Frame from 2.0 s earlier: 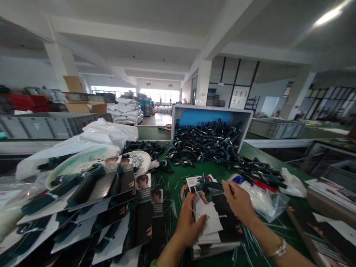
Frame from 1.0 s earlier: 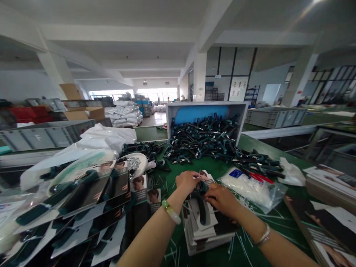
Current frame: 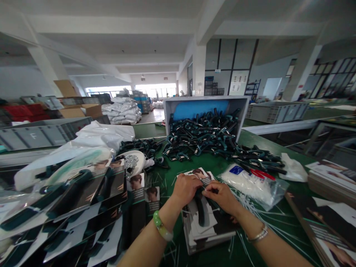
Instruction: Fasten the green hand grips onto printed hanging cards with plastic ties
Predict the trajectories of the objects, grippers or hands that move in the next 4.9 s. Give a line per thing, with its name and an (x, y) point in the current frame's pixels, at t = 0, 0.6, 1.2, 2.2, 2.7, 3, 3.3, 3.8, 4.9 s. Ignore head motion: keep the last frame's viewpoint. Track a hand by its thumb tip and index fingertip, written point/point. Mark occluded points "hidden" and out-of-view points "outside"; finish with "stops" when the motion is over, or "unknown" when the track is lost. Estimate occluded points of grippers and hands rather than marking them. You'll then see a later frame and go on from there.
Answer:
printed hanging card: (209, 209) (208, 209) (208, 209) (206, 209) (206, 209) (207, 210) (207, 206) (203, 204) (203, 204)
white plastic tie: (203, 188) (203, 188) (203, 187) (201, 193) (205, 195) (207, 197) (210, 196) hidden hidden
left hand: (201, 185)/(203, 187) (201, 187)/(203, 188) (202, 191)/(206, 189) (198, 195)/(197, 194) (207, 194)/(201, 191) (208, 195)/(202, 192) (194, 187)/(191, 184) (195, 214)/(197, 212) (197, 212)/(201, 207)
right hand: (203, 191)/(204, 196) (203, 193)/(206, 196) (201, 191)/(204, 191) (207, 203)/(207, 208) (209, 202)/(209, 205) (212, 208)/(212, 212) (221, 220)/(222, 222) (204, 209)/(201, 208) (204, 213)/(200, 201)

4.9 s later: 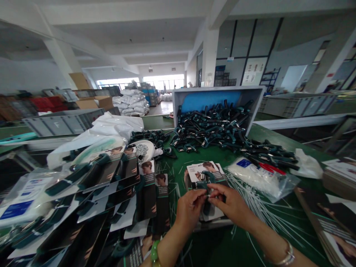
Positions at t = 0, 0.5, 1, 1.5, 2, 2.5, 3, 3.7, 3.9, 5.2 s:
printed hanging card: (210, 190) (210, 190) (208, 189) (213, 189) (217, 192) (218, 194) (217, 193) (218, 194) (219, 194) (216, 195)
red-handled scissors: (268, 167) (268, 167) (268, 167) (268, 167) (268, 167) (266, 165) (263, 177) (232, 191) (233, 192) (246, 203)
white plastic tie: (208, 193) (211, 194) (213, 190) (204, 197) (209, 201) hidden hidden hidden hidden (205, 199)
left hand: (204, 197)/(207, 193) (208, 197)/(212, 197) (209, 207)/(208, 191) (201, 199)/(199, 194) (205, 194)/(200, 196) (205, 198)/(199, 196) (208, 197)/(207, 192) (213, 190)/(213, 193) (213, 191)/(213, 194) (190, 182)/(185, 178)
right hand: (210, 198)/(206, 188) (214, 197)/(209, 192) (219, 186)/(214, 187) (215, 211)/(212, 215) (219, 210)/(215, 213) (262, 162)/(266, 166) (265, 177)/(260, 170) (246, 194)/(229, 185) (243, 193)/(229, 186) (244, 216)/(237, 203)

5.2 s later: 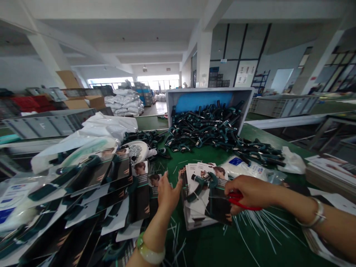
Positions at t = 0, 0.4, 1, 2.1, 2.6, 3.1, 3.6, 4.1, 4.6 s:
dark green hand grip: (202, 185) (202, 185) (201, 185) (81, 157) hidden hidden hidden hidden hidden
printed hanging card: (209, 193) (209, 193) (206, 193) (99, 164) (67, 190) (9, 236) hidden hidden hidden
red-handled scissors: (236, 199) (217, 195) (213, 192) hidden (254, 175) (258, 170) stops
white plastic tie: hidden hidden hidden hidden hidden hidden (242, 183) (241, 175) (223, 198)
white plastic tie: (198, 197) (199, 197) (199, 196) (48, 175) hidden hidden hidden hidden hidden
left hand: (183, 181)/(178, 178) (195, 194)/(191, 196) (196, 195)/(191, 196) (33, 183)/(38, 176) unknown
right hand: (234, 211)/(228, 199) (219, 211)/(213, 197) (218, 209)/(210, 194) unknown

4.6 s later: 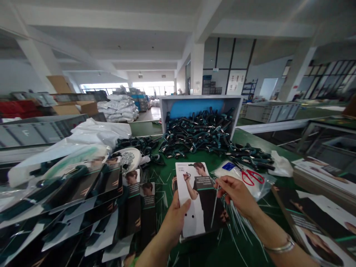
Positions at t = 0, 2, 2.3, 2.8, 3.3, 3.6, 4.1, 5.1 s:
printed hanging card: (200, 199) (191, 207) (179, 209) (183, 212) (202, 207) (203, 208) (201, 210) (191, 205)
white plastic tie: (215, 205) hidden (189, 198) (186, 198) (194, 198) (199, 198) (196, 202) (191, 204)
left hand: (192, 199)/(186, 185) (183, 206)/(192, 207) (178, 208)/(181, 207) (179, 211)/(182, 214) (186, 211)/(187, 198) (193, 211)/(189, 194) (194, 211)/(189, 196) (185, 211)/(183, 195)
right hand: (218, 180)/(216, 184) (193, 197)/(190, 201) (191, 208)/(183, 208) (190, 207)/(185, 211) (207, 198)/(200, 184) (205, 196)/(201, 190) (197, 196)/(197, 196) (235, 186)/(237, 192)

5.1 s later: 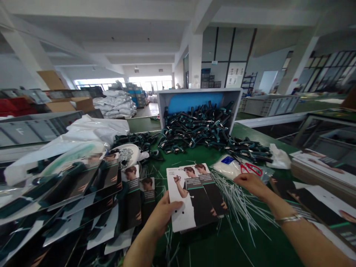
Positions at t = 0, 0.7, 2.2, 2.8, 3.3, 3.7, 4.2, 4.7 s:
white plastic tie: (233, 184) (208, 201) (203, 191) (200, 189) (203, 207) (208, 215) (198, 198) (197, 198)
right hand: (234, 179)/(236, 184) (206, 185)/(206, 192) (200, 203)/(201, 209) (198, 204)/(198, 211) (203, 209)/(200, 212) (208, 227)/(203, 213) (199, 228)/(196, 208) (204, 220)/(194, 210)

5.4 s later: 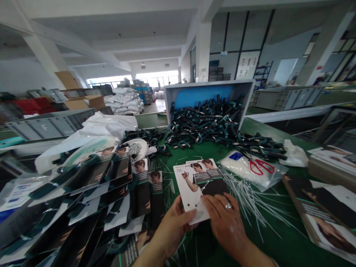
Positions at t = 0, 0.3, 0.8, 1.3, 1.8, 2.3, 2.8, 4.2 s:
printed hanging card: (197, 193) (197, 192) (197, 192) (197, 188) (197, 182) (206, 175) (198, 176) (203, 178)
white plastic tie: (203, 191) (202, 191) (203, 199) (205, 202) (199, 198) hidden hidden hidden
left hand: (196, 208)/(192, 193) (196, 207)/(191, 197) (190, 208)/(190, 195) (192, 215)/(194, 204) (196, 191)/(199, 195) (211, 182)/(209, 189) (206, 181)/(204, 188) (194, 196)/(191, 181)
right hand: (210, 210)/(201, 199) (221, 210)/(208, 186) (210, 191)/(210, 199) (218, 207)/(213, 209) (222, 207)/(217, 195) (222, 195)/(218, 192) (218, 198)/(217, 200) (222, 133)/(226, 130)

